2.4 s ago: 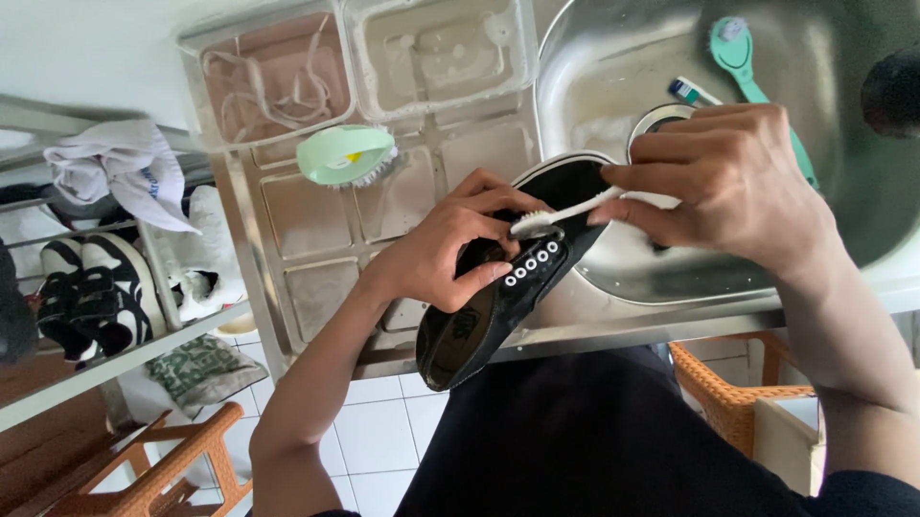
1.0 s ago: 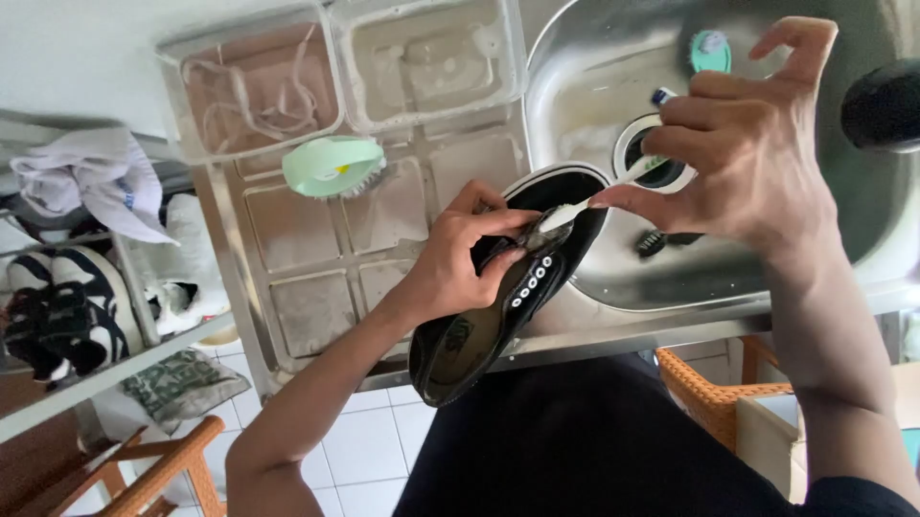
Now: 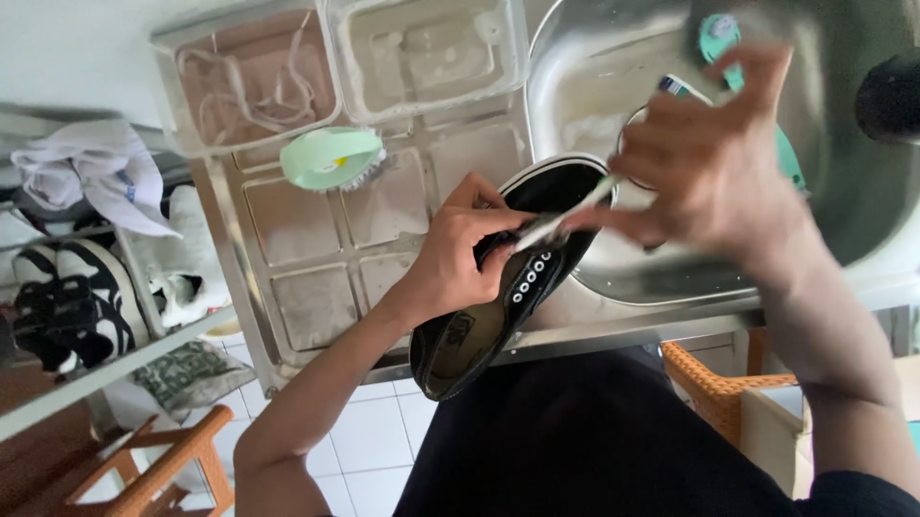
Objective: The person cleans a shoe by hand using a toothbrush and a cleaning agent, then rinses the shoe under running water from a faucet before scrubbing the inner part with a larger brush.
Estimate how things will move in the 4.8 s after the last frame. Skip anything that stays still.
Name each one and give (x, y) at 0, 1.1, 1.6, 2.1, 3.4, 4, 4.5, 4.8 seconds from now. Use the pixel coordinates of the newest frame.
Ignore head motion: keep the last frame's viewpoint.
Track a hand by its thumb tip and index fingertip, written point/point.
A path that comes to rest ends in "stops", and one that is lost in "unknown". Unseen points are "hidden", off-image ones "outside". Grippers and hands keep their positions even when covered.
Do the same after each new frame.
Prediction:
black canvas sneaker with white trim and gum sole: (509, 276) (507, 279) (502, 297) (501, 301) (659, 190) (751, 118) (691, 193) (743, 175)
green and white toothbrush: (597, 194) (607, 182) (494, 148) (466, 179) (441, 174) stops
left hand: (510, 242)/(546, 219) (512, 242)/(537, 218) (538, 277)/(537, 254) (458, 237)/(486, 262) (595, 270)/(679, 95) (776, 167)/outside (741, 162)/(707, 68) (763, 124)/(785, 19)
right hand: (554, 215)/(641, 179) (573, 202)/(642, 165) (517, 157)/(516, 155) (477, 173)/(452, 170) (746, 69)/(727, 91) outside (752, 108)/(840, 2) (793, 64)/outside

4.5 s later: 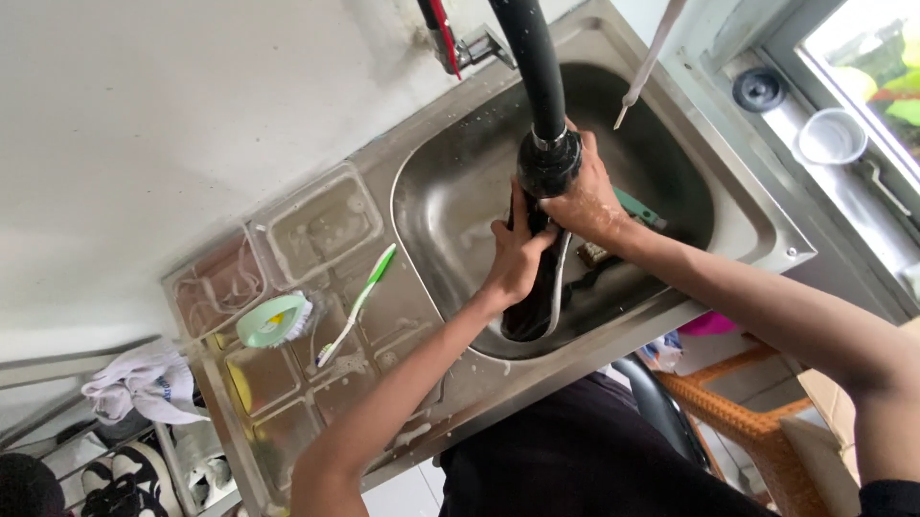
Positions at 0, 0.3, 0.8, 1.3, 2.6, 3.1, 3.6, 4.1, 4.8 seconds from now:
black canvas sneaker with white trim and gum sole: (538, 258) (553, 236) (562, 234) (540, 233) (542, 208) (532, 183) (521, 175) (524, 169) (538, 219)
left hand: (551, 227)/(507, 177) (542, 201)/(508, 143) (547, 217)/(503, 131) (507, 208)/(513, 182) (515, 191)/(521, 151) (517, 195)/(532, 177) (513, 211)/(486, 155) (526, 193)/(530, 119) (535, 206)/(540, 211)
right hand: (545, 190)/(555, 116) (545, 159)/(552, 105) (569, 193)/(574, 192) (556, 189)/(567, 187) (523, 186)/(585, 69) (517, 202)/(552, 184) (522, 193)/(538, 165) (548, 190)/(563, 150) (555, 159)/(575, 145)

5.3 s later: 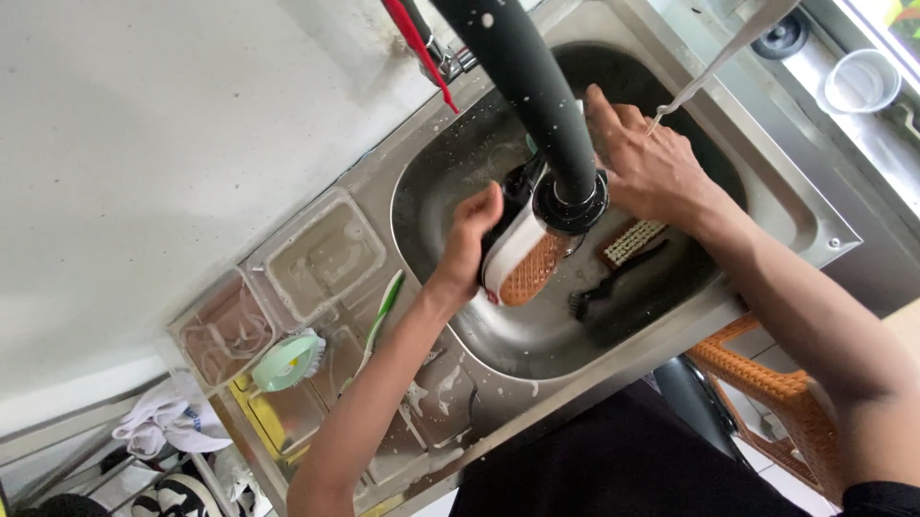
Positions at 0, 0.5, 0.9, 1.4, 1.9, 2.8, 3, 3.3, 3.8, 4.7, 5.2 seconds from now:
black canvas sneaker with white trim and gum sole: (532, 233) (536, 238) (536, 243) (544, 239) (558, 231) (558, 254) (557, 236) (566, 232) (552, 256) (535, 159) (537, 205)
left hand: (505, 196)/(510, 219) (555, 272)/(557, 280) (542, 282)/(555, 293) (548, 286)/(548, 291) (571, 268)/(531, 252) (530, 239)/(542, 199) (523, 260)/(522, 174) (525, 270)/(546, 198) (524, 279)/(505, 221) (490, 209)/(515, 176) (512, 214)/(493, 167)
right hand: (573, 157)/(588, 86) (543, 253)/(558, 127) (533, 230)/(552, 191) (558, 199)/(572, 192) (561, 188)/(558, 181) (560, 157)/(551, 167) (559, 149)/(552, 162) (567, 132)/(555, 142) (530, 188)/(532, 186) (601, 145)/(616, 150) (539, 189)/(562, 143)

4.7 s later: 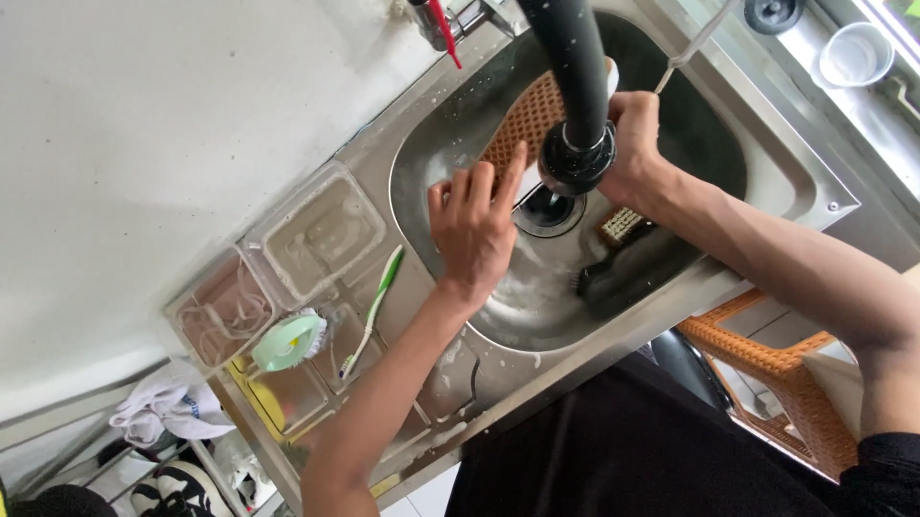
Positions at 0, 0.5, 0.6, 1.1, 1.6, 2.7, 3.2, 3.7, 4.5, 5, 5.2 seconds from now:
black canvas sneaker with white trim and gum sole: (535, 129) (537, 177) (550, 196) (554, 213) (553, 203) (562, 221) (561, 201) (548, 204) (502, 170) (500, 175) (498, 179)
left hand: (490, 182)/(515, 145) (511, 188)/(492, 141) (515, 189)/(507, 157) (531, 176)/(537, 183) (517, 201)/(509, 126) (522, 165)/(522, 187) (516, 196)/(527, 161) (532, 182)/(520, 110) (480, 209)/(466, 175) (489, 219)/(474, 189) (496, 220)/(479, 191)
right hand: (600, 114)/(615, 119) (539, 158)/(562, 110) (541, 171)/(556, 129) (564, 179)/(584, 160) (561, 177)/(581, 179) (531, 203)/(538, 189) (534, 189)/(550, 157) (537, 189)/(526, 143) (582, 237)/(530, 131) (583, 196)/(554, 126) (588, 207)/(561, 145)

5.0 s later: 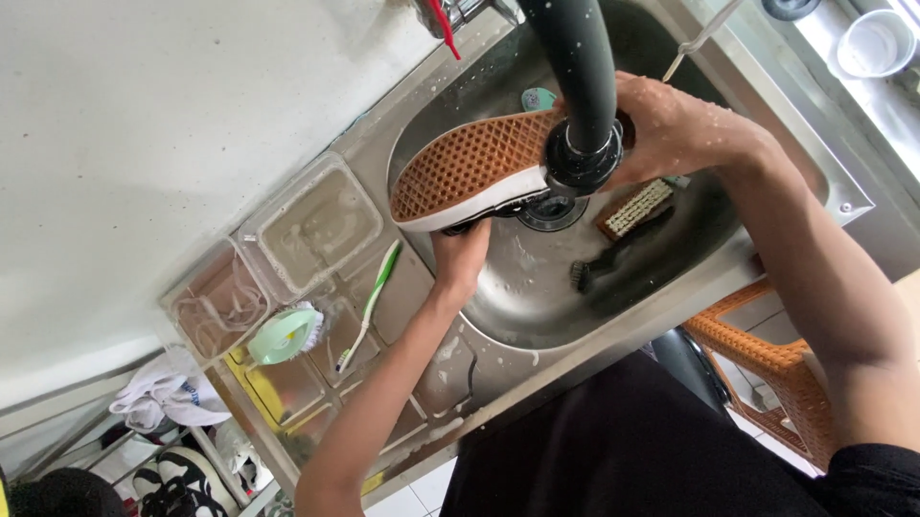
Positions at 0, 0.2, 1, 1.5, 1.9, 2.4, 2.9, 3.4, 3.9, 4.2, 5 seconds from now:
black canvas sneaker with white trim and gum sole: (503, 169) (502, 173) (530, 179) (535, 212) (536, 219) (560, 211) (545, 215) (583, 208) (573, 198) (561, 192) (574, 209)
left hand: (492, 213)/(477, 182) (498, 215)/(482, 184) (502, 183)/(495, 67) (502, 156)/(486, 97) (515, 171)/(498, 107) (502, 189)/(491, 100) (499, 209)/(478, 129) (522, 175)/(511, 107) (533, 173)/(519, 105) (511, 153)/(512, 100) (516, 188)/(550, 171)
right hand: (590, 195)/(561, 120) (594, 206)/(567, 139) (540, 217)/(556, 180) (573, 194)/(582, 201) (572, 231)/(582, 212) (574, 221)/(547, 109) (558, 219)/(547, 191) (542, 218)/(535, 179) (522, 207)/(530, 167) (525, 203)/(544, 170) (588, 166)/(623, 164)

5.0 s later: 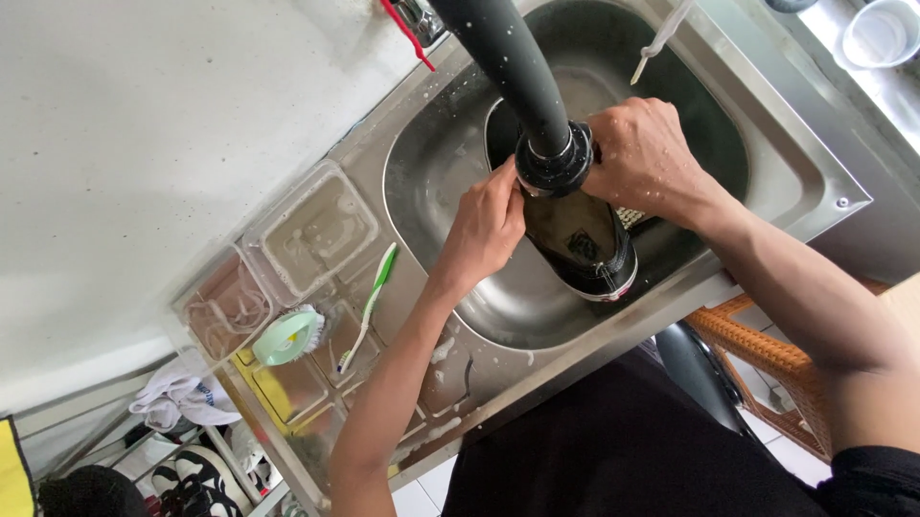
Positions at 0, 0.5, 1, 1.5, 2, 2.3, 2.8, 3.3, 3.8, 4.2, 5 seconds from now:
black canvas sneaker with white trim and gum sole: (563, 208) (563, 210) (524, 177) (565, 234) (525, 181) (513, 164) (562, 222) (562, 198) (526, 178) (560, 194) (546, 221)
left hand: (505, 188)/(539, 171) (508, 187)/(533, 172) (507, 202)/(530, 173) (514, 198)/(538, 178) (509, 189)/(520, 154) (507, 195)/(520, 158) (505, 194)/(531, 175) (510, 194)/(522, 179) (513, 189)/(527, 167) (529, 203)/(514, 149) (531, 219)/(546, 206)
right hand: (577, 165)/(612, 162) (567, 167)/(605, 168) (578, 191)/(591, 174) (566, 186)/(590, 173) (559, 176)/(589, 169) (568, 178)/(593, 170) (560, 166)/(583, 168) (593, 143)/(557, 124) (555, 196)/(582, 179) (568, 190)/(594, 177) (586, 131)/(565, 77)

